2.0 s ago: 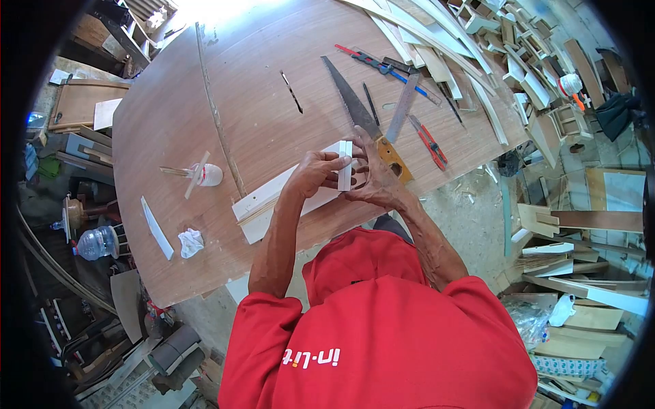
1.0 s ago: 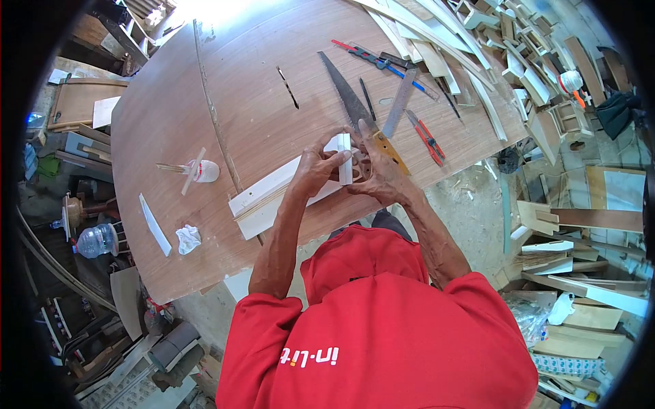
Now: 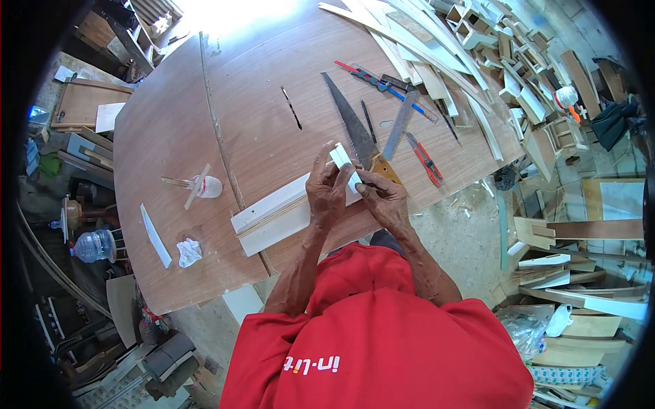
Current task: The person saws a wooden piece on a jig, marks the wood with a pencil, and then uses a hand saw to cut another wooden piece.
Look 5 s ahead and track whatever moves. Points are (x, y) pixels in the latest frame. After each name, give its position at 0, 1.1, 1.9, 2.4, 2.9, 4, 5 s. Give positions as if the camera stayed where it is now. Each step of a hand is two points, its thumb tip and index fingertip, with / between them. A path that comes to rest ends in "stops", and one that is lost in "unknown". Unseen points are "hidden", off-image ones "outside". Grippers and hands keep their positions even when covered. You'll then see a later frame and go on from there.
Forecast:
short wooden block: (343, 167) (342, 169) (338, 171) (334, 173) (337, 190) (324, 181) (319, 181)
short wooden block: (348, 166) (349, 169) (337, 176) (334, 177) (345, 189) (329, 183) (324, 182)
dark pencil: (368, 121) (368, 121) (368, 121) (368, 121) hidden hidden (365, 176)
left hand: (349, 167)/(333, 142) (347, 167)/(333, 147) (323, 164)/(328, 167) (321, 169)/(319, 162) (333, 185)/(333, 180) (328, 186)/(329, 192) (322, 184)/(322, 189)
right hand: (358, 189)/(357, 172) (354, 193)/(357, 174) (354, 187)/(357, 173) (356, 182)/(357, 172) (359, 187)/(357, 181) (374, 140)/(376, 138) (373, 182)/(371, 180)

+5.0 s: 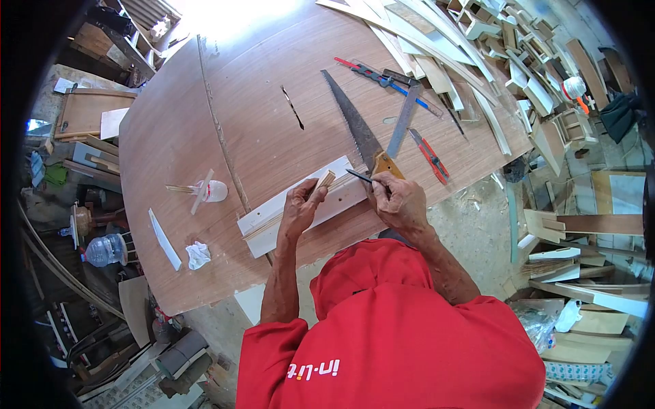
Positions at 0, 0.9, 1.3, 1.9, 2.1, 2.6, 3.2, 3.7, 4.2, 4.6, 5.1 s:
short wooden block: (321, 184) (324, 182) (325, 182) (279, 160) (264, 159) stops
short wooden block: (326, 184) (330, 183) (330, 183) (285, 156) (271, 157) (283, 161) hidden hidden hidden hidden hidden
long thin wooden strip: (283, 213) (283, 213) (283, 213) (283, 213) (283, 213) (283, 213) (283, 213) (283, 213) (283, 213) (321, 196) (298, 204)
dark pencil: (366, 179) (357, 182) (357, 181) (378, 175) (390, 174) (414, 158) stops
left hand: (325, 187)/(325, 191) (327, 187)/(330, 190) (328, 186)/(330, 188) (286, 163)/(278, 159) (270, 164)/(262, 161) (281, 169)/(277, 164) (351, 181)/(348, 171) (354, 180)/(351, 171) (354, 179)/(352, 169) (353, 179)/(351, 168) (333, 192)/(328, 181)
right hand: (375, 184)/(373, 182) (369, 185)/(367, 182) (371, 185)/(368, 184) (383, 181)/(384, 180) (393, 180)/(393, 179) (416, 165)/(420, 163) (388, 191)/(398, 172) (406, 183)/(403, 169) (402, 178)/(401, 167) (360, 170)/(370, 172) (357, 169)/(370, 170)

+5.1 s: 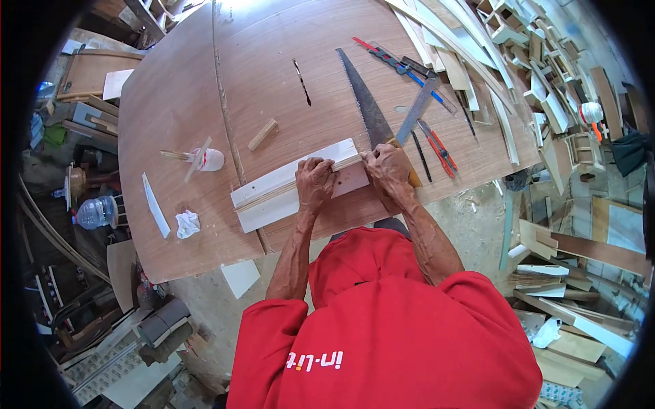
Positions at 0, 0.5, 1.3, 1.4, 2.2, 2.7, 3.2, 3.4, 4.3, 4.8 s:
dark pencil: (422, 156) (422, 156) (422, 156) (422, 156) (422, 156) (422, 156) (422, 156) (421, 148) (304, 158) (295, 159)
left hand: (334, 174)/(331, 162) (345, 172)/(341, 156) (338, 172)/(339, 160) (338, 172)/(339, 160) (339, 173)/(339, 160) (352, 195)/(347, 175) stops
right hand: (361, 154)/(375, 157) (361, 154)/(374, 156) (355, 160)/(364, 162) (355, 160)/(363, 162) (351, 157)/(363, 159) (352, 155)/(364, 157) (418, 155)/(427, 155) (422, 153)/(431, 147) (300, 161)/(312, 158) (293, 168)/(302, 161)

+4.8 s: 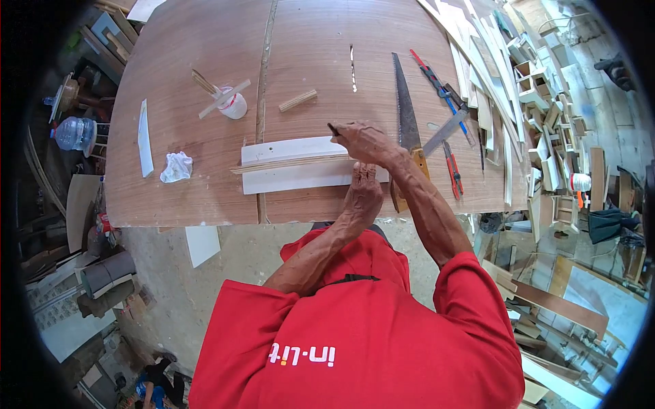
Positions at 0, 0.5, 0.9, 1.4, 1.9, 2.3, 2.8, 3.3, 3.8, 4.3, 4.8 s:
short wooden block: hidden hidden hidden (370, 150) (331, 117) (315, 113) (310, 114) stops
long thin wooden strip: (307, 161) (307, 161) (307, 161) (307, 161) (307, 161) (307, 161) (310, 157) (317, 158) (352, 154) stops
dark pencil: (337, 133) (333, 136) (337, 133) (449, 158) (441, 167) (445, 154) (437, 163) stops
hand saw with wooden handle: (409, 134) (409, 134) (409, 134) (409, 134) (409, 134) (409, 134) (409, 134) (417, 139) (420, 186) (404, 205) (400, 202)
left hand: (375, 188)/(372, 172) (376, 190)/(372, 175) (375, 189)/(372, 176) (377, 160)/(379, 150) (327, 125)/(334, 103) (316, 122)/(319, 107) (327, 163)/(327, 148) (338, 160)/(340, 151) (376, 162)/(382, 151) (376, 160)/(380, 150) (382, 156)/(382, 149)
right hand: (333, 140)/(340, 138) (332, 145)/(342, 143) (336, 139)/(342, 138) (449, 149)/(442, 162) (442, 158)/(448, 170) (442, 158)/(451, 162) (424, 183)/(430, 175) (426, 184)/(434, 178) (426, 251)/(437, 238) (409, 269)/(421, 251) (402, 263)/(414, 246)

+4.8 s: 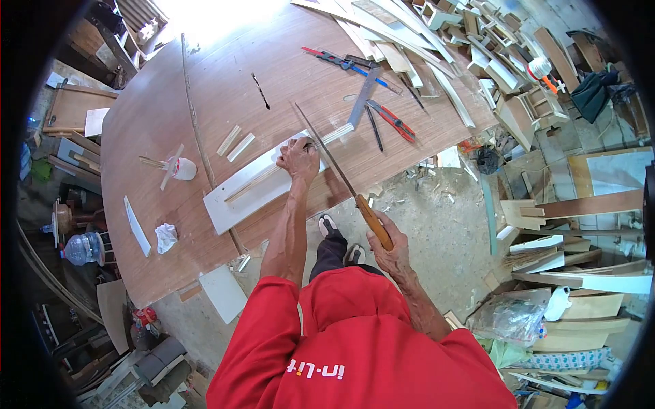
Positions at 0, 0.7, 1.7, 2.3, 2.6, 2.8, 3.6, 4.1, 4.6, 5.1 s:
hand saw with wooden handle: (345, 179) (351, 186) (348, 195) (354, 203) (346, 189) (355, 201) (343, 181) stops
right hand: (370, 234)/(375, 213) (375, 241)/(381, 223) (375, 251)/(380, 232) (379, 258)/(385, 239) (373, 249)/(377, 228) (380, 258)/(385, 238) (368, 238)/(373, 219) (372, 243)/(376, 223) (373, 241)/(376, 221) (370, 236)/(374, 215)

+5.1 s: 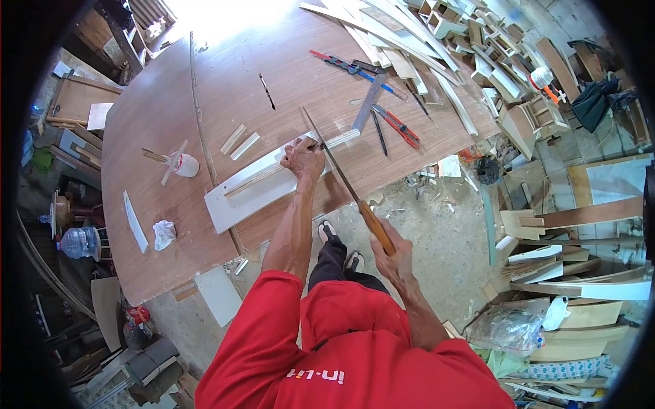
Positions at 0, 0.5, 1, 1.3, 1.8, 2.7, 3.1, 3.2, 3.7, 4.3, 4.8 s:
hand saw with wooden handle: (348, 183) (358, 205) (342, 175) (341, 175) (355, 202) (351, 192) (353, 195) (354, 199) (362, 214) (354, 201) (361, 212)
right hand: (374, 238)/(378, 218) (382, 260)/(390, 239) (365, 228)/(370, 207) (364, 230)/(370, 210) (379, 260)/(384, 240) (374, 251)/(379, 228) (377, 255)/(382, 232) (379, 258)/(384, 234) (383, 270)/(389, 247) (379, 261)/(384, 239) (383, 267)/(389, 245)

